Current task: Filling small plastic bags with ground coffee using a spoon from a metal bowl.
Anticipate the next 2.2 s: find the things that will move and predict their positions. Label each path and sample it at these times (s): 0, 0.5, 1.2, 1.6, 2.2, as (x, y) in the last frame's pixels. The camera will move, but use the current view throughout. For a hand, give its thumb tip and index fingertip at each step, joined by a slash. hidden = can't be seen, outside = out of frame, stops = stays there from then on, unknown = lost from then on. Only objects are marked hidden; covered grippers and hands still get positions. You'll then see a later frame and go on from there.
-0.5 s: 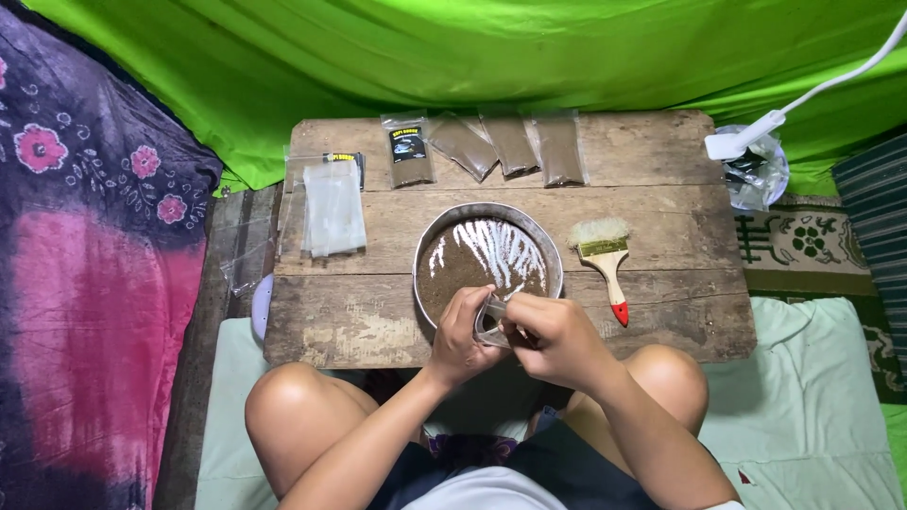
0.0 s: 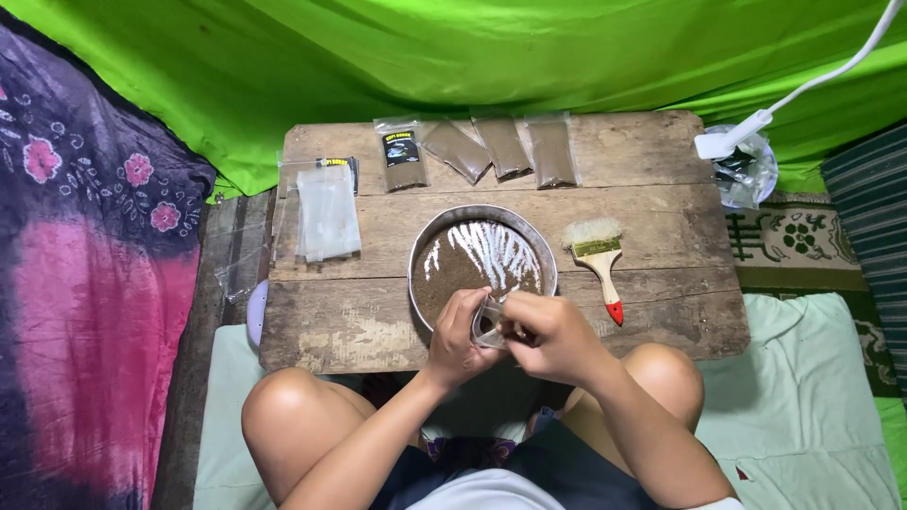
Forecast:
small clear plastic bag with coffee: (489, 324) (472, 326) (469, 328) (463, 326) (461, 323)
small white plastic spoon: (500, 317) (550, 276) (512, 292) (517, 294) (525, 286)
left hand: (514, 330)/(490, 290) (504, 335)/(471, 291) (503, 334)/(468, 294) (497, 331)/(461, 291) (496, 331)/(457, 288)
right hand: (507, 338)/(512, 339) (583, 271)/(593, 273) (524, 287)/(523, 285) (528, 292)/(530, 284) (538, 280)/(542, 270)

